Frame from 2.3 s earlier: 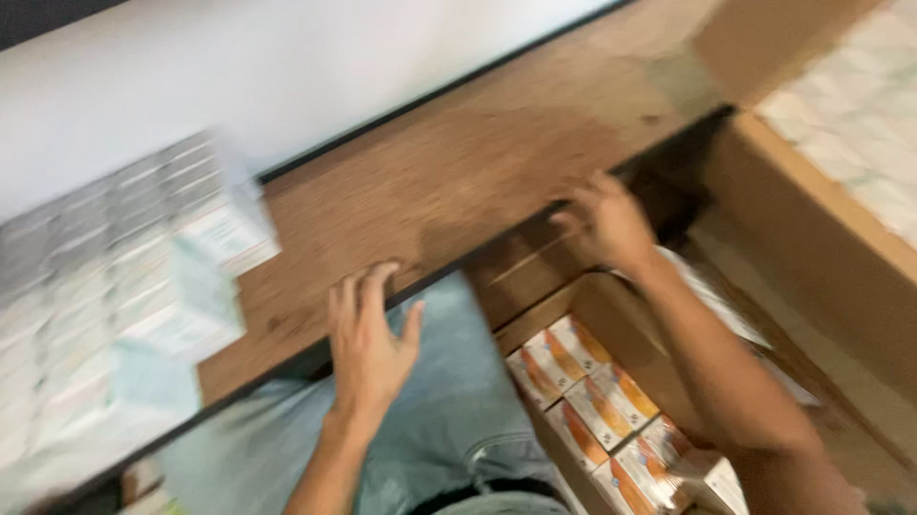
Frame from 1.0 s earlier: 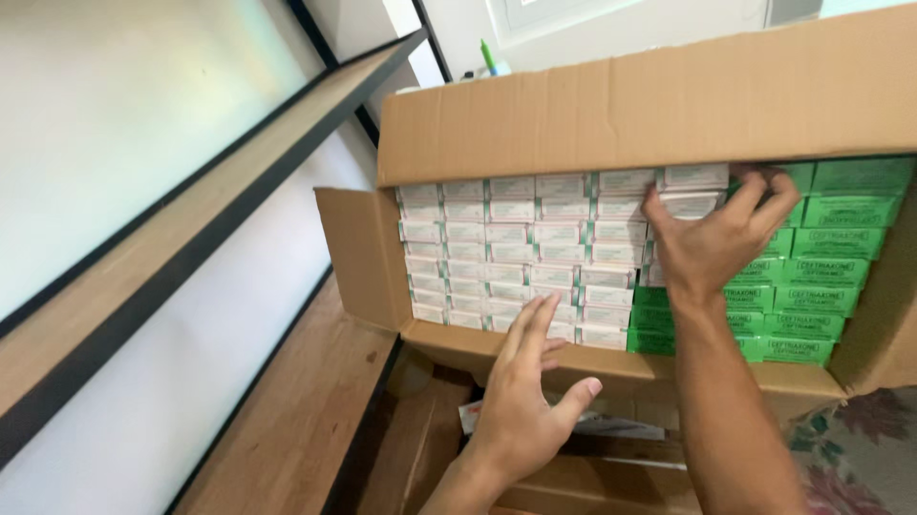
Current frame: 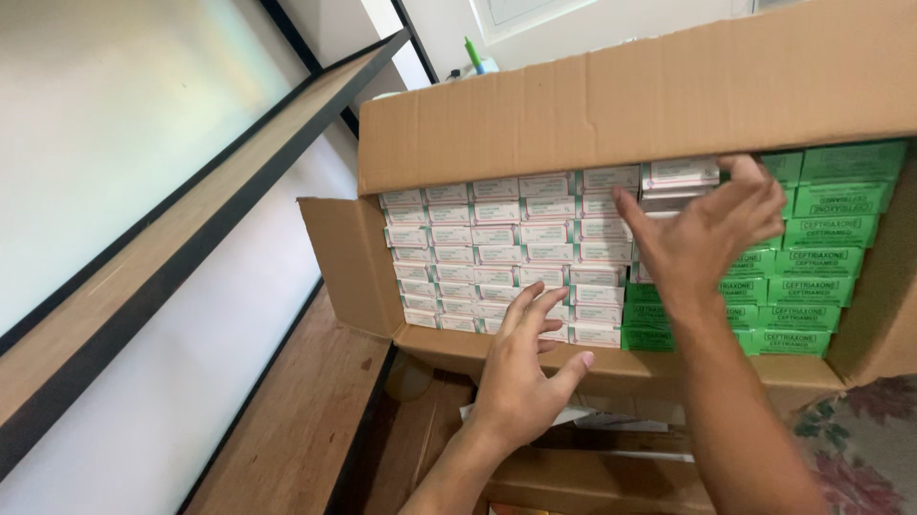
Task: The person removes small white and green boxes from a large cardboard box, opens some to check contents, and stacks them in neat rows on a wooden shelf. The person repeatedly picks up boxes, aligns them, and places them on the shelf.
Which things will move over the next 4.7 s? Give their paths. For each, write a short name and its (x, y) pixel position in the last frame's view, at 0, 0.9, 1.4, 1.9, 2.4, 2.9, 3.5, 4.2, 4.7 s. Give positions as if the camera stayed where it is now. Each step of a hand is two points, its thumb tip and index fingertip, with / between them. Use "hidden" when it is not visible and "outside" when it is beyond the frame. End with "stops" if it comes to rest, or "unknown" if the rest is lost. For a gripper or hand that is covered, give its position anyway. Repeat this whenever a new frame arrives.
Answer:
white and green medicine box: (681, 173) (501, 420) (455, 480) (445, 491) (439, 499) (434, 504) outside outside outside
left hand: (587, 357)/(563, 289) (536, 442)/(497, 389) outside/(450, 450) outside/(442, 465) outside/(442, 466) (458, 513)/(438, 468) outside/(457, 483) outside/(413, 478) outside/(413, 486)
right hand: (626, 197)/(721, 172) (537, 413)/(516, 370) (500, 433)/(492, 417) (491, 429)/(490, 430) (478, 433)/(488, 428) (472, 504)/(483, 455) (504, 453)/(508, 446) (496, 486)/(490, 495) (467, 514)/(474, 449)

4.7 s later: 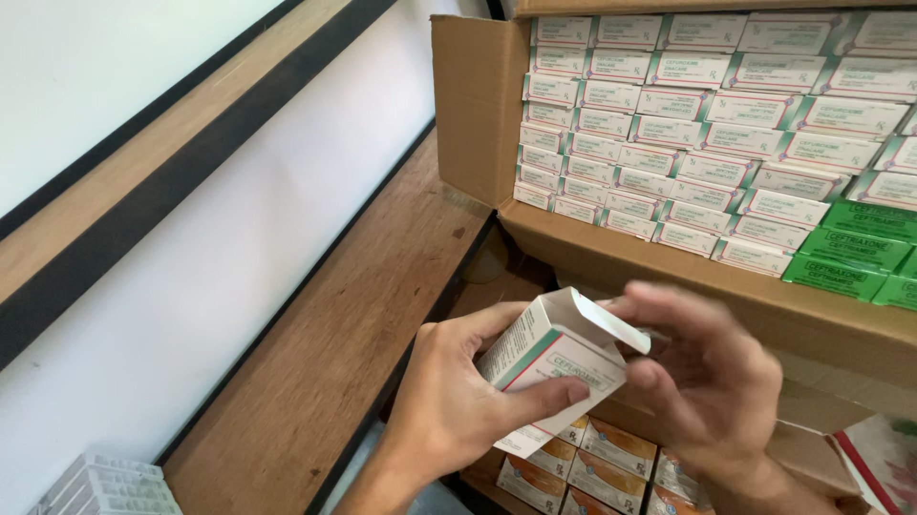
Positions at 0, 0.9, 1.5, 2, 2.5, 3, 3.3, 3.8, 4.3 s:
white and green medicine box: (553, 366) (553, 362) (567, 366) (550, 371) (544, 373) (543, 383) (541, 383) (552, 381) (577, 344)
left hand: (581, 396)/(557, 325) (578, 404)/(551, 318) (592, 408)/(562, 315) (576, 403)/(542, 312) (565, 415)/(541, 301) (565, 411)/(545, 310) (563, 403)/(545, 314) (571, 409)/(553, 313) (621, 341)/(573, 246)
right hand: (625, 361)/(643, 300) (630, 354)/(632, 343) (654, 337)/(647, 331) (622, 338)/(624, 327) (617, 343)/(622, 333) (607, 348)/(619, 335) (596, 353)/(611, 337) (615, 358)/(621, 344) (624, 358)/(638, 303)

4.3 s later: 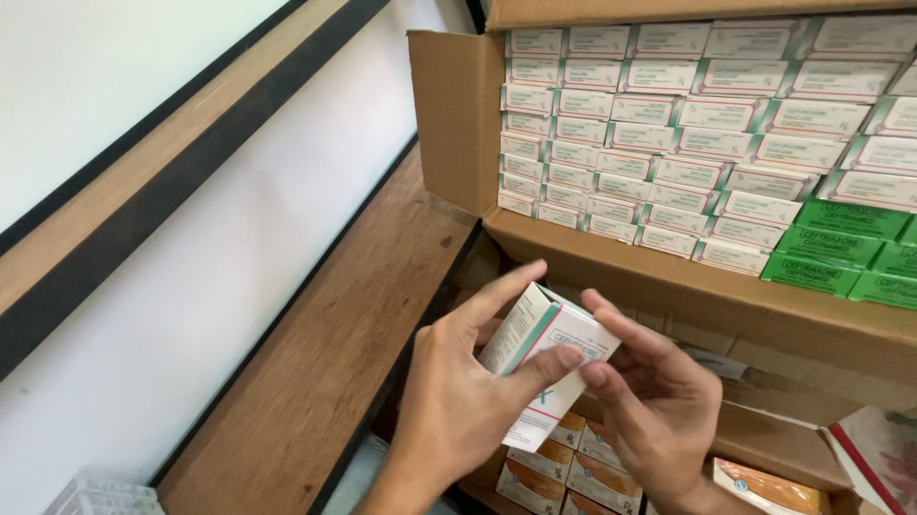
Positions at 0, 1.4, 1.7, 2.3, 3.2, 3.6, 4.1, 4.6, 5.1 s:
white and green medicine box: (547, 360) (554, 378) (457, 368) (490, 361) (270, 463) outside stops
white and green medicine box: hidden hidden outside outside (430, 478) outside outside outside outside
white and green medicine box: hidden hidden (906, 112) outside outside outside hidden hidden hidden
left hand: (589, 356)/(545, 263) (571, 355)/(538, 311) (472, 335)/(435, 299) (504, 335)/(471, 294) (255, 448)/(194, 437) outside outside outside outside
right hand: (598, 372)/(611, 317) (671, 319)/(677, 263) (831, 133)/outside (894, 126)/(889, 107) (531, 429)/(463, 390) outside outside outside outside

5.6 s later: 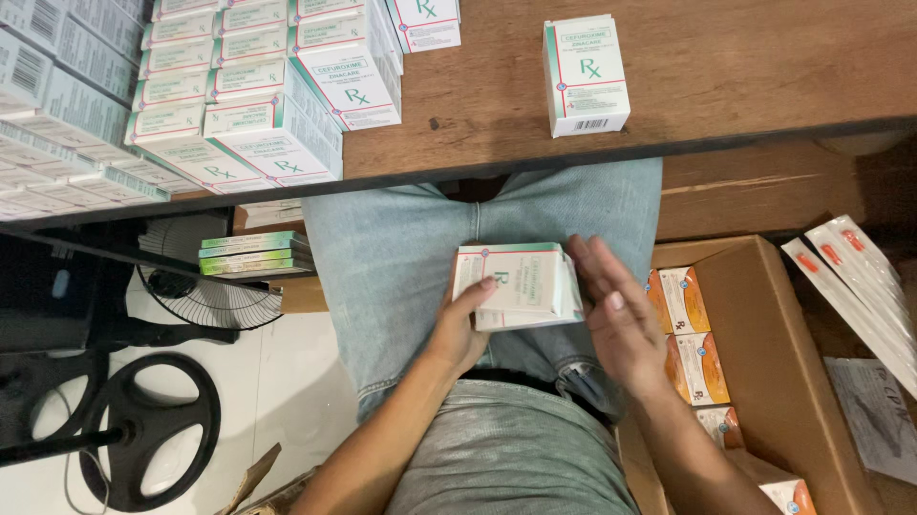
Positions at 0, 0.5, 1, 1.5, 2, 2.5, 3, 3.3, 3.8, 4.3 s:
white and green medicine box: (586, 76) (586, 76) (586, 76) (586, 76) (586, 76) (586, 76) (586, 76) outside outside (602, 12)
white and green medicine box: (509, 280) (506, 275) (512, 270) (516, 279) (512, 276) (563, 175) (597, 90) (604, 19) (603, 31) (600, 49)
white and green medicine box: (533, 319) (519, 322) (643, 283) (626, 267) (593, 288) (639, 165) (603, 32) (601, 80) (604, 91) (599, 101)
left hand: (488, 282)/(489, 253) (476, 272)/(505, 263) (491, 278)/(488, 246) (506, 286)/(489, 249) (488, 279)/(485, 256) (609, 222)/(529, 171) (613, 31)/(616, 18) (601, 112)/outside (602, 133)/outside (583, 138)/outside
right hand: (595, 303)/(587, 253) (559, 322)/(563, 303) (689, 298)/(694, 263) (655, 278)/(687, 240) (616, 289)/(644, 253) (634, 175)/(712, 88) (617, 15)/outside (599, 93)/outside (598, 107)/outside (586, 136)/outside

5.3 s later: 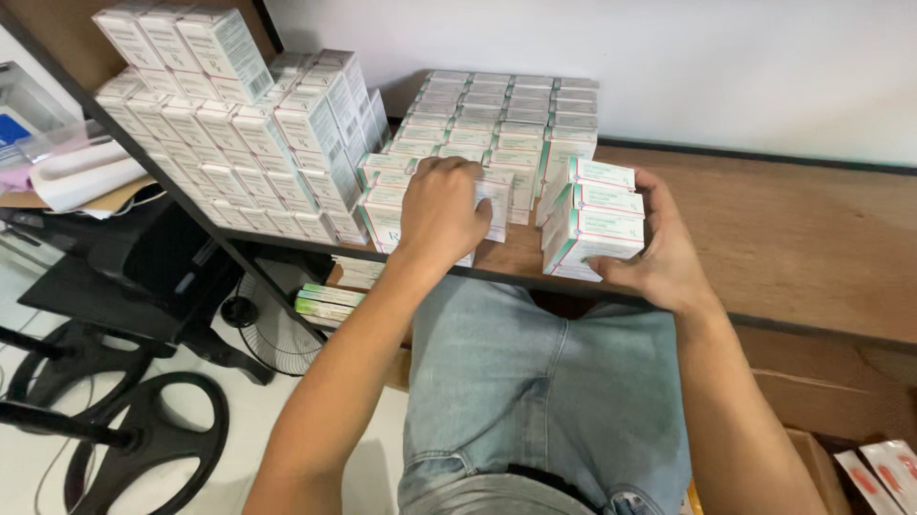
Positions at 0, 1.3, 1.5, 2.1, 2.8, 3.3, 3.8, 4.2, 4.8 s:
white and green medicine box: (596, 177) (531, 192) (533, 191) (520, 196) (520, 193) (520, 193) (520, 193) (520, 193) (512, 190)
white and green medicine box: (599, 203) (532, 209) (533, 207) (512, 229) (516, 234) (516, 234) (516, 234) (516, 234) (504, 229)
white and green medicine box: (596, 243) (529, 252) (526, 249) (557, 257) (631, 213) stops
left hand: (482, 203)/(479, 178) (527, 253)/(530, 197) (518, 253)/(531, 196) (522, 237)/(509, 192) (444, 164)/(398, 150) (442, 168)/(404, 143) (489, 169)/(411, 114) (493, 171)/(412, 114) (431, 161)/(393, 152)
right hand: (591, 265)/(623, 176) (528, 267)/(559, 190) (524, 272)/(560, 199) (559, 280)/(572, 243) (622, 239)/(684, 209) (626, 244)/(681, 226) (617, 247)/(670, 226) (536, 270)/(586, 204) (490, 266)/(500, 216)

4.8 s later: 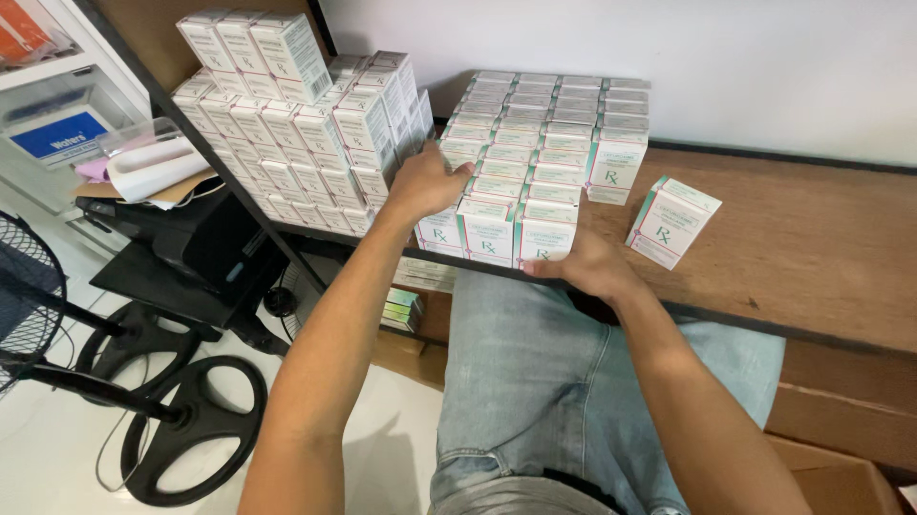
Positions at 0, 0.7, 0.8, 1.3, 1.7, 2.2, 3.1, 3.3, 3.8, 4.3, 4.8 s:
white and green medicine box: (545, 237) (571, 246) (571, 246) (571, 246) (571, 246) (571, 246) (537, 239) stops
white and green medicine box: (672, 223) (672, 223) (672, 223) (623, 191) (616, 185) (617, 182) (608, 187) stops
left hand: (470, 167)/(433, 158) (488, 146)/(466, 111) (567, 186)/(536, 128) (593, 263)/(581, 172) (556, 277)/(576, 170) (555, 270)/(577, 167) (485, 253)/(403, 207) (488, 254)/(406, 208) (476, 262)/(407, 216) (473, 262)/(410, 220) (472, 264)/(402, 223)
right hand: (527, 273)/(539, 222) (648, 218)/(677, 169) (672, 228)/(719, 183) (621, 220)/(648, 190) (607, 217)/(632, 193) (597, 212)/(627, 189) (528, 270)/(578, 220) (529, 272)/(578, 220) (533, 278)/(574, 223) stops

